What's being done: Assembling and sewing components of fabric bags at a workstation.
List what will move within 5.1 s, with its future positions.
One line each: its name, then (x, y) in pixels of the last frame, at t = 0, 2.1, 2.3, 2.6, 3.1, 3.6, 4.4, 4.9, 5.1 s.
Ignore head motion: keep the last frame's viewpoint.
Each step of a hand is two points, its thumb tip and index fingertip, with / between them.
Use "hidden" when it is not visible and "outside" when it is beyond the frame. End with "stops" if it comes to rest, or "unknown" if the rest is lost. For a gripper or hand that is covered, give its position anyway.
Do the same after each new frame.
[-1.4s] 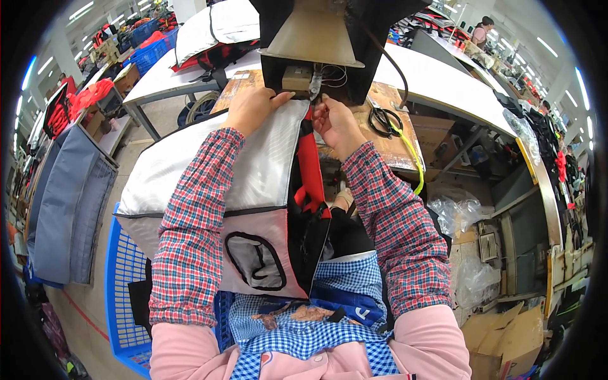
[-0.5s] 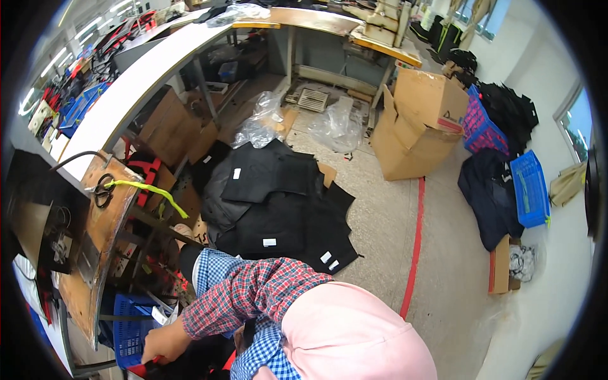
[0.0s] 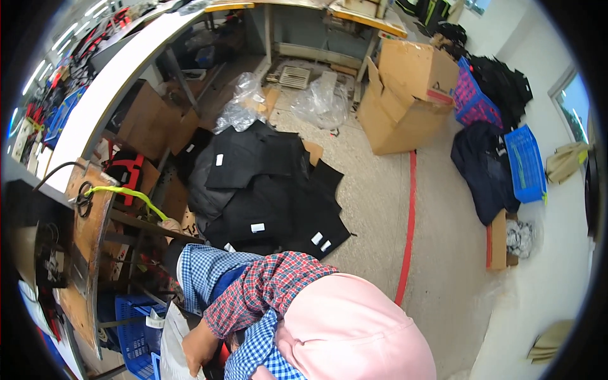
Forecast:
silver-lined red and black fabric bag: (185, 353) outside outside (152, 367) (130, 355) (123, 343) (124, 342) (125, 342) (127, 348)
right hand: (203, 369)/(198, 376) outside outside (135, 339)/(134, 332) (69, 285)/(73, 285) (62, 268)/(67, 273) (61, 267)/(65, 271) (56, 260)/(60, 265) (70, 272)/(70, 270)

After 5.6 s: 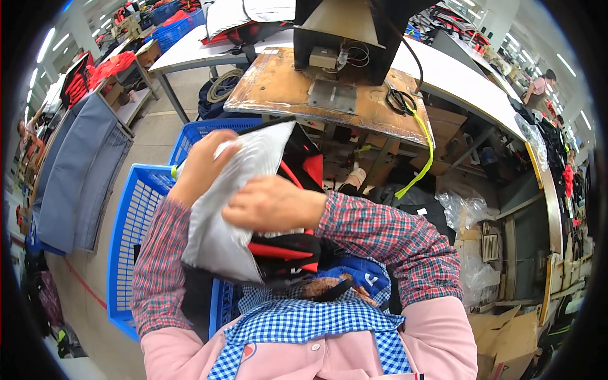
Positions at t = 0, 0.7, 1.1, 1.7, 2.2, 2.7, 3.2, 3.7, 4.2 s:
silver-lined red and black fabric bag: (249, 204) (224, 189) (264, 169) (275, 159) (279, 156) stops
left hand: (235, 144)/(232, 141) (192, 95)/(179, 102) (297, 90)/(280, 96) (314, 74)/(298, 81) (320, 68)/(303, 75) (320, 67)/(302, 73) (319, 66)/(301, 72) (319, 65)/(301, 72) (310, 61)/(295, 66)
right hand: (247, 216)/(240, 210) (243, 152)/(240, 133) (339, 117)/(331, 114) (344, 80)/(341, 87) (350, 73)/(347, 80) (350, 72)/(347, 77) (350, 72)/(348, 76) (351, 71)/(348, 76) (387, 59)/(383, 63)

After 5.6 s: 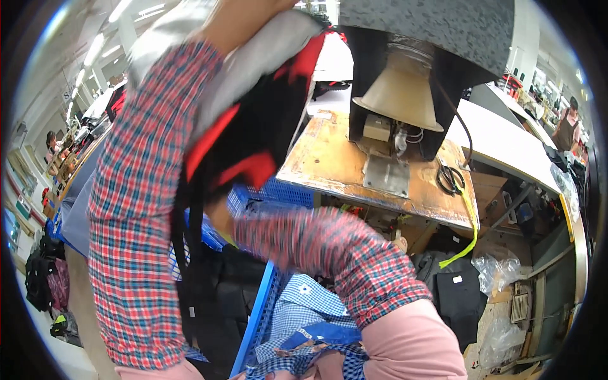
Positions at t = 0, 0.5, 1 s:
silver-lined red and black fabric bag: (237, 100) (297, 69) (297, 69)
left hand: outside (285, 255)/(282, 248) (280, 268)/(279, 264)
right hand: (235, 190)/(236, 186) (321, 203)/(321, 194) (383, 297)/(393, 280)

